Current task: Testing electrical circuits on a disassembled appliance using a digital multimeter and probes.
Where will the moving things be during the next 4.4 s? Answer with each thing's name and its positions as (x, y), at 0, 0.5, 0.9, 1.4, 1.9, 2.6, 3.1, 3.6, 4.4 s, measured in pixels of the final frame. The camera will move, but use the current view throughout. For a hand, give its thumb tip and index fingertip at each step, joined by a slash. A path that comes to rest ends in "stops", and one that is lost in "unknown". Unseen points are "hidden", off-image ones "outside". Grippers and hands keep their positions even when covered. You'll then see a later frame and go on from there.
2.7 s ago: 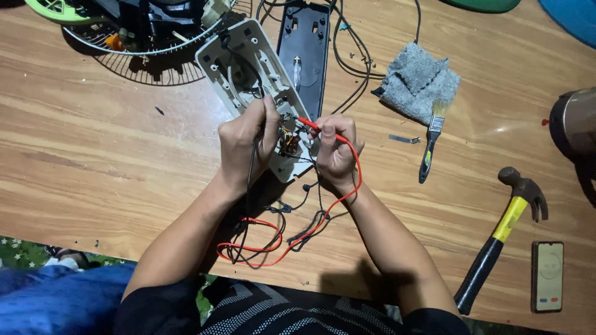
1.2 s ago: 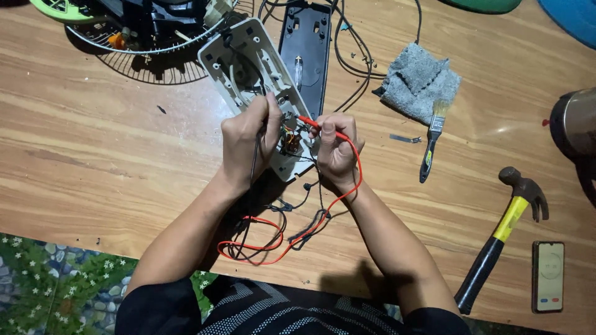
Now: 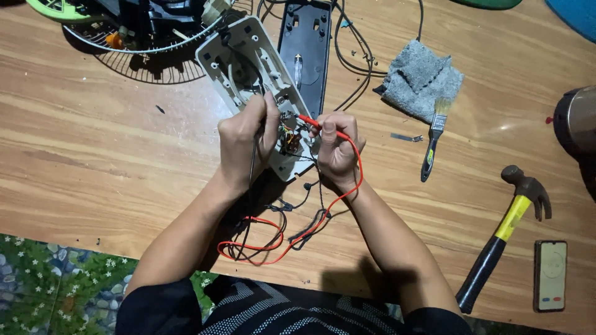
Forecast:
left hand: (271, 94)/(275, 123) (274, 89)/(277, 119) (270, 86)/(274, 117) (275, 84)/(277, 115) (282, 88)/(280, 117) (274, 91)/(274, 118) (275, 90)/(274, 117) (263, 87)/(269, 117) (269, 87)/(271, 116)

